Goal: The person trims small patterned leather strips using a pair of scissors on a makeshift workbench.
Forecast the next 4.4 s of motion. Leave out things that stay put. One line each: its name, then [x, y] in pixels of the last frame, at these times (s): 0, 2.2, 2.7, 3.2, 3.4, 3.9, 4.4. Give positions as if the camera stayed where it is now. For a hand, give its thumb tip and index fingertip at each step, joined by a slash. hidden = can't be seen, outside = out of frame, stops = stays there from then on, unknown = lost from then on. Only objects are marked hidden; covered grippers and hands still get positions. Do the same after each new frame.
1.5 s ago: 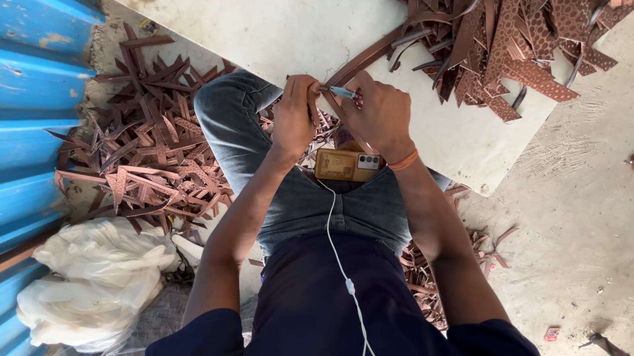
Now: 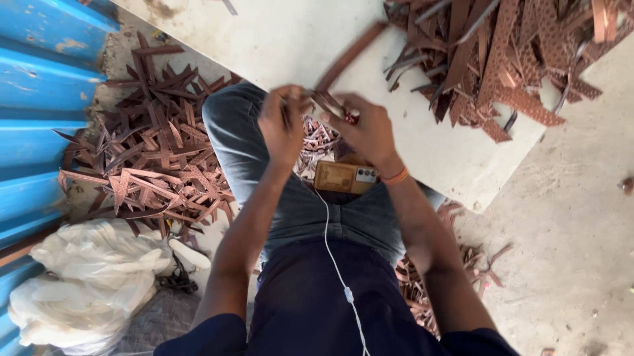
small scissors with red handles: [335, 109] [350, 104] [349, 107] [351, 109] [354, 112] [362, 115] [375, 116]
brown V-shaped leather strap: hidden outside outside outside outside outside [351, 111]
right hand: [325, 115]/[339, 95] [343, 101]/[342, 93] [346, 104]/[342, 93] [346, 105]/[339, 99] [349, 113]/[344, 105] [356, 100]/[344, 100] [362, 117]/[345, 115]

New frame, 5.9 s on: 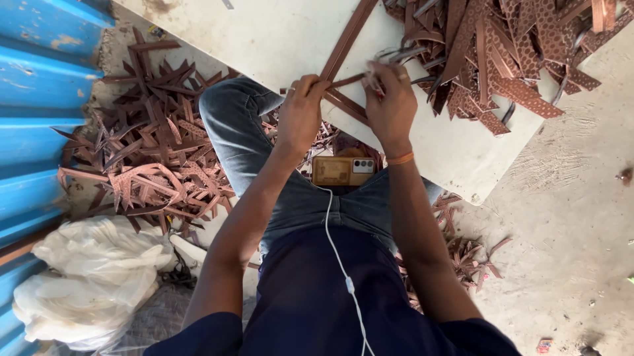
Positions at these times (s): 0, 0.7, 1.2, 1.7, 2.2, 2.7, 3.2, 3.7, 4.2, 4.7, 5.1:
small scissors with red handles: [376, 83] [383, 100] [356, 105] [352, 104] [353, 104] [354, 106] [351, 108] stops
brown V-shaped leather strap: [333, 67] [349, 78] [349, 75] [344, 72] stops
left hand: [321, 94]/[326, 82] [335, 92]/[336, 91] [337, 101]/[340, 92] [334, 105]/[333, 93] [329, 92]/[330, 94] [322, 94]/[328, 93] [327, 96]/[328, 97] [323, 96]/[324, 94] [317, 102]/[322, 100] [325, 106]/[325, 100] [319, 96]/[321, 98]
right hand: [365, 78]/[374, 66] [366, 100]/[367, 87] [359, 110]/[360, 99] [350, 104]/[354, 97] [350, 107]/[359, 98] [350, 107]/[357, 100] [351, 110]/[353, 105] [347, 111]/[352, 102] [348, 105]/[351, 99] [346, 104]/[349, 100] [343, 109]/[351, 101]

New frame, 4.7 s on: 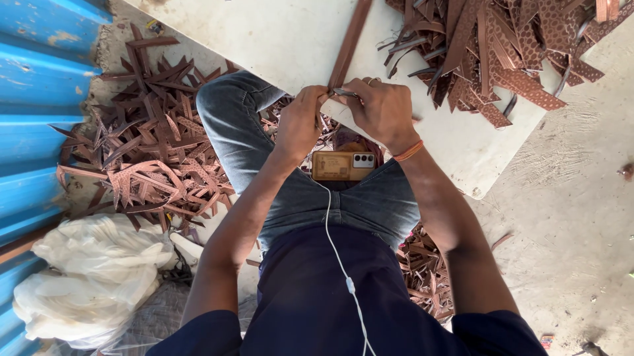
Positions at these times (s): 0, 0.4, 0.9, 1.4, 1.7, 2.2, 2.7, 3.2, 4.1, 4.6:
small scissors with red handles: [344, 93] [344, 98] [351, 98] [335, 115] [318, 120] [471, 34] [355, 119] [373, 76] [339, 91] [339, 92]
brown V-shaped leather strap: [341, 67] [342, 70] [347, 73] [314, 81] [194, 159] [179, 135] stops
brown V-shaped leather strap: hidden hidden hidden hidden hidden [456, 0] [327, 69] [329, 61] [336, 57] [337, 59]
left hand: [324, 97]/[323, 91] [317, 88]/[319, 90] [288, 80]/[296, 86] [286, 126]/[287, 120] [297, 139]/[300, 130] [301, 136]/[298, 133] [319, 149]/[319, 147] [330, 88]/[322, 75] [324, 81]/[322, 79] [324, 81]/[321, 79]
right hand: [345, 95]/[347, 91] [341, 100]/[350, 92] [344, 103]/[353, 93] [316, 116]/[331, 103] [321, 123]/[304, 97] [455, 34]/[473, 31] [351, 120]/[349, 102] [357, 82]/[365, 78] [341, 96]/[343, 83] [340, 96]/[342, 83]

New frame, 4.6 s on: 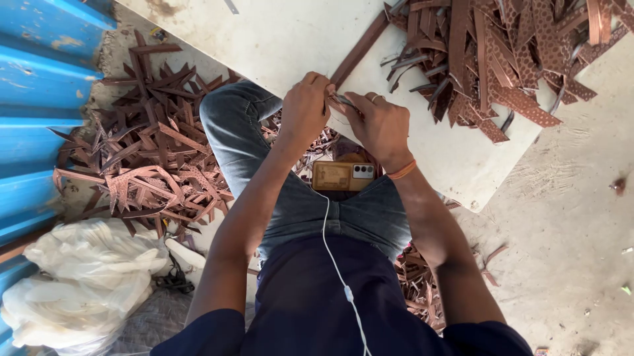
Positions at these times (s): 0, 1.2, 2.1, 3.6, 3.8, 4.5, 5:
small scissors with red handles: [345, 101] [347, 97] [352, 100] [347, 94] [336, 89] [341, 98] [338, 93]
left hand: [330, 89]/[326, 88] [326, 87]/[329, 86] [328, 88]/[328, 86] [321, 79]/[320, 84] [313, 77]/[318, 85] [322, 80]/[317, 83] [313, 76]/[314, 81]
right hand: [346, 105]/[348, 92] [349, 103]/[352, 90] [348, 102]/[356, 94] [343, 97]/[351, 90] [341, 93]/[347, 91] [338, 102]/[346, 94] [338, 100]/[347, 95]

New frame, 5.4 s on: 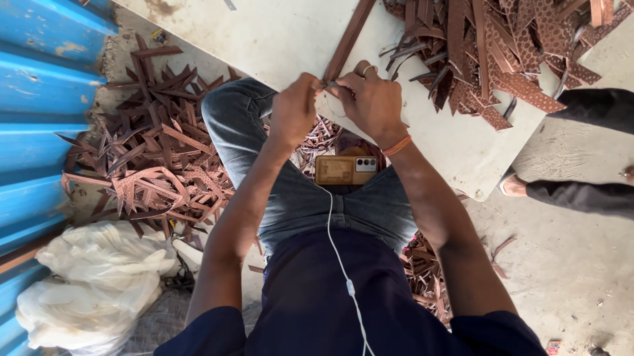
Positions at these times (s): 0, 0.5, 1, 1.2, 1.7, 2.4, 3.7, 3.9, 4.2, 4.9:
small scissors with red handles: [334, 86] [333, 87] [334, 88] [327, 85] [330, 86] [337, 120] [509, 101] [373, 119] [368, 122] [393, 86]
brown V-shaped leather strap: [337, 61] [339, 61] [339, 63] [341, 61] [339, 60] [331, 85] hidden hidden hidden hidden
brown V-shaped leather strap: hidden hidden hidden hidden hidden hidden [477, 43] [352, 65] [344, 67] [349, 66]
left hand: [315, 84]/[316, 83] [307, 75]/[311, 81] [306, 76]/[311, 81] [307, 75]/[312, 82] [311, 78]/[313, 83] [282, 107]/[293, 103] [306, 140]/[310, 144] [314, 145]/[315, 145] [328, 134]/[325, 129] [348, 98]/[342, 84]
right hand: [335, 86]/[340, 83] [335, 93]/[341, 87] [335, 95]/[342, 87] [330, 93]/[337, 88] [333, 89]/[337, 82] [338, 129]/[344, 108] [503, 73]/[506, 84] [364, 114]/[372, 107] [363, 119]/[360, 103] [375, 84]/[380, 80]

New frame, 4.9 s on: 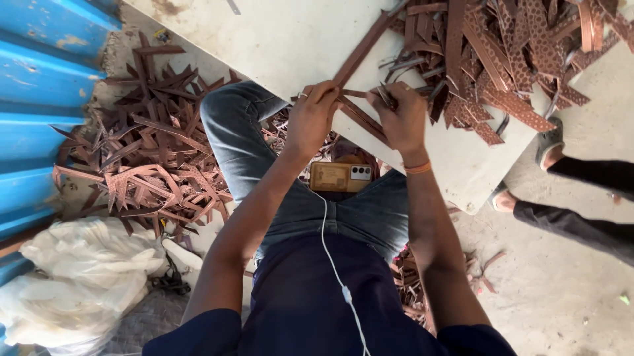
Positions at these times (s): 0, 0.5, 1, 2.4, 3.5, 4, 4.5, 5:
small scissors with red handles: [386, 97] [377, 103] [351, 102] [350, 104] [345, 98] [348, 106] stops
left hand: [342, 106]/[337, 92] [330, 89]/[332, 86] [331, 88]/[332, 90] [328, 88]/[331, 89] [331, 114]/[337, 98] [328, 92]/[327, 93] [324, 88]/[326, 92] [323, 94]/[327, 95]
right hand: [369, 94]/[374, 90] [358, 104]/[356, 102] [348, 104]/[352, 93] stops

